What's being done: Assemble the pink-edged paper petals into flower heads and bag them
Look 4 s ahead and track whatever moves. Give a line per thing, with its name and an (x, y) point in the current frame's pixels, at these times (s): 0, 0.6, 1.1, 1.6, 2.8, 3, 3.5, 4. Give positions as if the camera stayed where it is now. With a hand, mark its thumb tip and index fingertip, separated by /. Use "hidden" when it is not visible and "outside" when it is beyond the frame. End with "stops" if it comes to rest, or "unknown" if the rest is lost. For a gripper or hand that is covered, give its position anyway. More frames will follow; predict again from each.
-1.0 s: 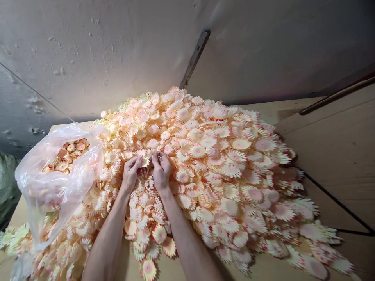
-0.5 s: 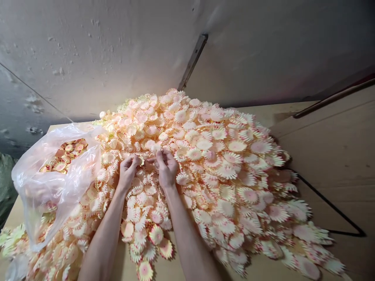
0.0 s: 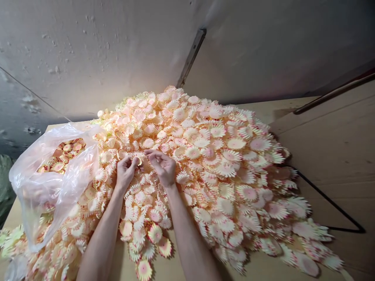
small stack of pink-edged paper petals: (139, 160) (139, 160) (144, 158) (147, 159) (144, 159) (145, 160) (132, 160) (136, 158)
left hand: (139, 158)/(137, 165) (142, 159)/(138, 168) (146, 162)/(145, 165) (145, 160)/(144, 167) (145, 161)/(141, 171) (144, 161)/(140, 170) (132, 155)/(134, 163) (140, 157)/(138, 161)
right hand: (150, 157)/(148, 157) (142, 166)/(138, 162) (149, 158)/(146, 156) (151, 155)/(151, 155) (148, 155)/(144, 158) (150, 153)/(144, 157) (164, 149)/(155, 153) (148, 158)/(150, 148)

